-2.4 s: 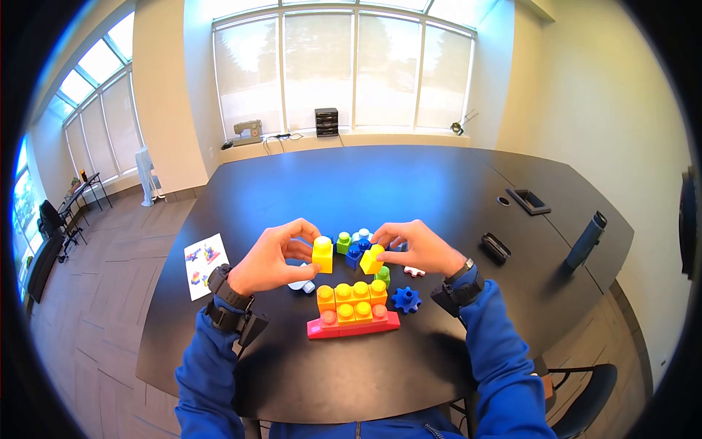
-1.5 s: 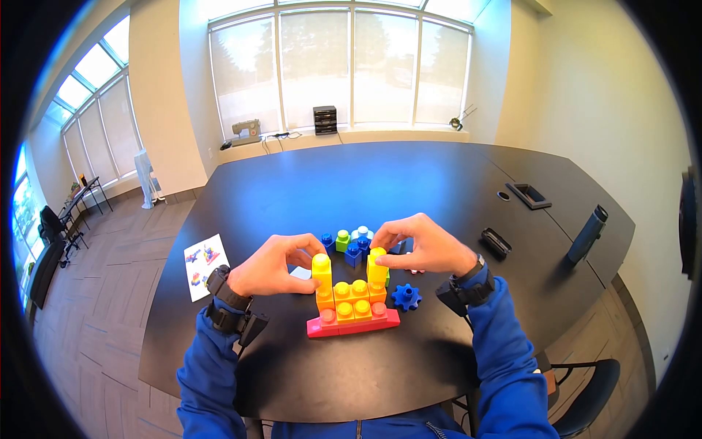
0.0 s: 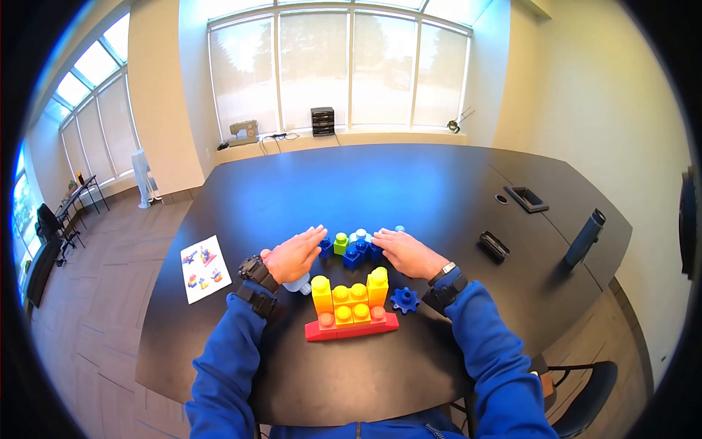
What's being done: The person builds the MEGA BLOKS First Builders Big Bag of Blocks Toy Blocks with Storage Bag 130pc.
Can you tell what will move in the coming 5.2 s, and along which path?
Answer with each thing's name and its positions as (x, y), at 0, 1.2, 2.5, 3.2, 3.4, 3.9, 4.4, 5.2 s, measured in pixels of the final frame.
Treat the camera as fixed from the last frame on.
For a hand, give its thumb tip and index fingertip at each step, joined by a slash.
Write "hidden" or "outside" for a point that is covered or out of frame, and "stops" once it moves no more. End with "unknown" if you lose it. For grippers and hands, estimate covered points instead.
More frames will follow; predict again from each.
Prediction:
dark blue single block: (325, 248) (341, 276) (340, 288) stops
dark blue single block: (375, 250) (371, 256) (359, 286) stops
left hand: (315, 248)/(324, 230) (333, 281)/(349, 265) (334, 287)/(342, 267) (324, 300)/(314, 282) (324, 301)/(315, 282) (328, 303)/(314, 282) (334, 305)/(322, 282) (285, 264)/(281, 241)
right hand: (385, 251)/(374, 239) (384, 250)/(375, 236) (365, 286)/(360, 272) (378, 296)/(376, 276) (377, 297)/(376, 275) (368, 300)/(371, 277) (368, 301)/(365, 278) (381, 269)/(371, 250)

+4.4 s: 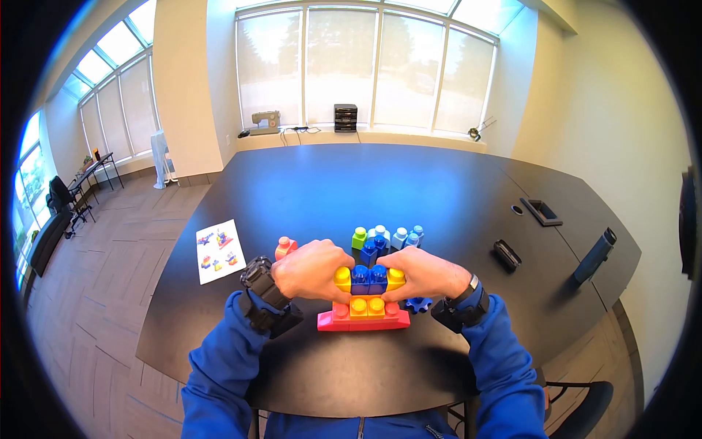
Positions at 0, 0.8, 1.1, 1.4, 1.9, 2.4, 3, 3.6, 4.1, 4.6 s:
green single block: (359, 238) (359, 238) (359, 238) (359, 238) (359, 238) (348, 234) (344, 267) stops
green single block: hidden hidden (400, 265) (408, 263) (406, 264) (409, 245) (407, 250) (400, 267) stops
pale blue block with axle: hidden (315, 269) (315, 269) (319, 268) (320, 258) (321, 249) stops
left hand: (351, 297)/(340, 273) (306, 252)/(303, 229) (307, 257)/(304, 232) (317, 284)/(324, 259) (350, 245)/(358, 224) (348, 229)/(340, 216) (347, 272)/(345, 252) (346, 273)/(341, 252) (341, 243)/(358, 222) (357, 266)/(357, 254)
right hand: (384, 295)/(383, 273) (398, 266)/(389, 247) (398, 276)/(389, 263) (407, 273)/(398, 257) (409, 269)/(401, 252) (410, 251)/(408, 233) (408, 260)/(405, 235) (402, 278)/(398, 253) (389, 251)/(376, 234) (382, 266)/(373, 250)

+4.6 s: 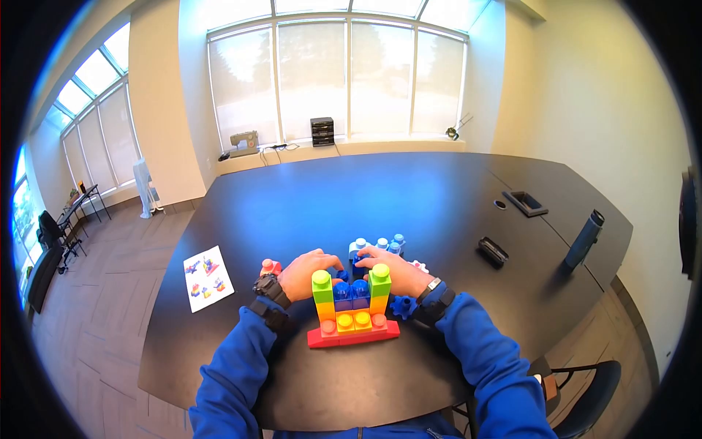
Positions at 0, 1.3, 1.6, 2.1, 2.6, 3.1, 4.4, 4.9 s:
dark blue single block: (343, 275) (339, 283) (339, 283) (339, 282) (342, 292) stops
dark blue single block: (359, 268) (367, 250) (360, 274) (357, 281) (362, 289) stops
sky blue single block: (394, 249) (394, 249) (394, 249) (394, 249) (394, 249) (393, 255) (338, 267) (338, 269)
sky blue single block: (399, 241) (399, 241) (399, 241) (399, 241) (399, 241) hidden (368, 248) (359, 267)
left hand: (340, 281)/(339, 269) (342, 285)/(337, 266) (342, 285)/(337, 267) (341, 287)/(338, 266) (300, 237)/(294, 206) (311, 250)/(307, 231) (343, 270)/(345, 247) (342, 274)/(344, 249)
right hand: (366, 278)/(356, 263) (384, 241)/(378, 225) (372, 263)/(364, 250) (366, 278)/(355, 265) (396, 233)/(389, 210) (388, 263)/(385, 245) (368, 259)/(366, 226) (359, 278)/(356, 248)

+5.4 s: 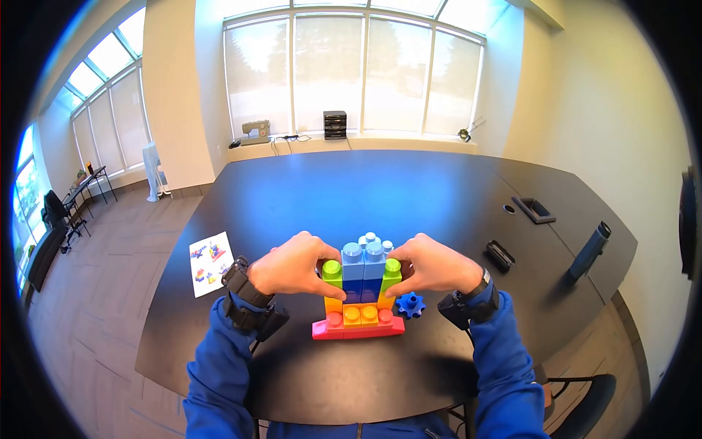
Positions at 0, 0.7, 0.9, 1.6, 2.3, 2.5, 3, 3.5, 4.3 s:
pale blue wide rounded block: (369, 239) (369, 239) (369, 239) (386, 218) (364, 246) stops
pale blue single block: (387, 247) (387, 247) (387, 247) (387, 247) (387, 247) (387, 247) (387, 247) (401, 206) (364, 213)
left hand: (343, 295)/(333, 268) (325, 292)/(336, 238) (313, 264)/(319, 216) (297, 245)/(307, 215) (355, 291)/(348, 264) (364, 285)/(354, 262) (365, 279)/(357, 258) (360, 289)/(360, 259) (360, 283)/(355, 255)
right hand: (390, 292)/(395, 271) (398, 220)/(392, 205) (374, 255)/(364, 225) (384, 224)/(383, 206) (367, 252)/(355, 215) (368, 252)/(357, 218) (394, 233)/(385, 193) (400, 213)/(397, 192) (365, 226)/(359, 188)

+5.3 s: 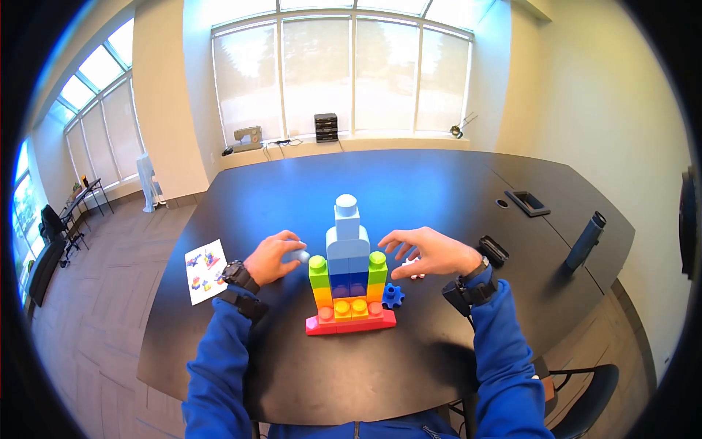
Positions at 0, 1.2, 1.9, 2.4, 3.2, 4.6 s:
pale blue block with axle: (295, 255) (333, 304) stops
coral red block with axle: (265, 264) (265, 264) (265, 264) (265, 264) (272, 271) (363, 296)
left hand: (298, 258)/(302, 246) (329, 306)/(317, 296) (328, 327)/(311, 275) (322, 327)/(316, 287) (267, 262)/(256, 256) (326, 318)/(306, 259)
right hand: (394, 277)/(382, 246) (351, 304)/(337, 292) (421, 239)/(413, 238) (391, 289)/(387, 282) (391, 276)/(406, 279) (373, 290)/(365, 270)

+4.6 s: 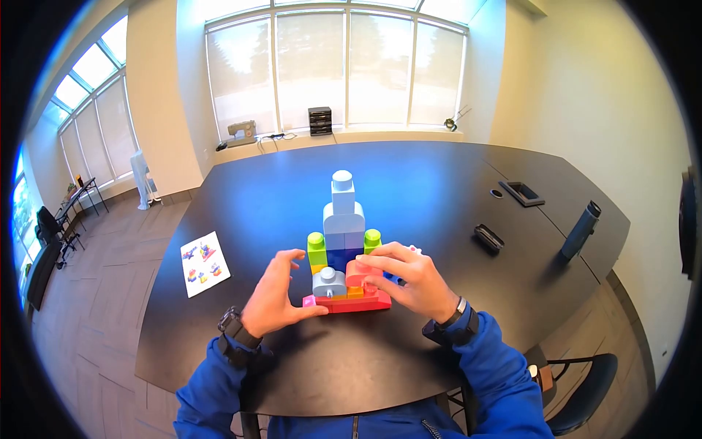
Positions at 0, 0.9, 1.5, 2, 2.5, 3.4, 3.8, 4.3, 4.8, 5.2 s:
red base with orange-yellow blocks: (349, 301) (344, 294) (340, 286) (336, 290) (321, 301) (322, 300) (346, 289) stops
yellow single block: (318, 269) (313, 262) (309, 255) (310, 261) (312, 265) (312, 265) (312, 261) stops
dark blue single block: (338, 267) (331, 258) (326, 251) (328, 254) (331, 255) (331, 256) (330, 254) stops
dark blue single block: (337, 256) (330, 248) (325, 241) stops
dark blue single block: (354, 254) (347, 246) (342, 238) stops
green single block: (317, 249) (310, 243) (306, 236) (308, 242) (310, 246) (310, 246) (309, 242) stops
green single block: (372, 240) (364, 234) (358, 227) stops
sky blue single block: (336, 241) (327, 234) (323, 227) stops
sky blue single block: (354, 240) (345, 231) (340, 224) stops
pale blue wide rounded block: (344, 221) (335, 213) (329, 208) stops
pale blue single block: (343, 192) (333, 186) (327, 180) stops
pale blue block with axle: (329, 283) (324, 274) (321, 268) (324, 272) (326, 273) (325, 271) (324, 268) stops
coral red block with axle: (363, 275) (356, 270) (351, 262) (354, 261) (356, 262) (357, 262) (357, 263) (354, 262) stops
dark blue gear: (392, 275) (392, 275) (392, 277) (364, 286) (335, 288) (330, 283) (329, 280) (325, 276) stops
pale pink gear: (415, 250) (415, 250) (415, 250) (415, 250) (415, 250) (415, 250) (411, 253) (408, 256) (384, 263) (374, 262)
left hand: (324, 307)/(303, 247) (316, 303)/(311, 266) (314, 296)/(308, 258) (319, 301)/(311, 261) (324, 308)/(312, 272) (324, 308)/(313, 273) (320, 306)/(311, 269) (316, 300)/(310, 263) stops
right hand: (371, 276)/(362, 256) (415, 242)/(412, 235) (398, 271)/(391, 258) (369, 294)/(376, 283) (339, 302)/(350, 291) (331, 294)/(350, 290) (375, 252)/(388, 258) (410, 253)/(414, 248) (388, 254)/(400, 259) (377, 259)/(385, 261)

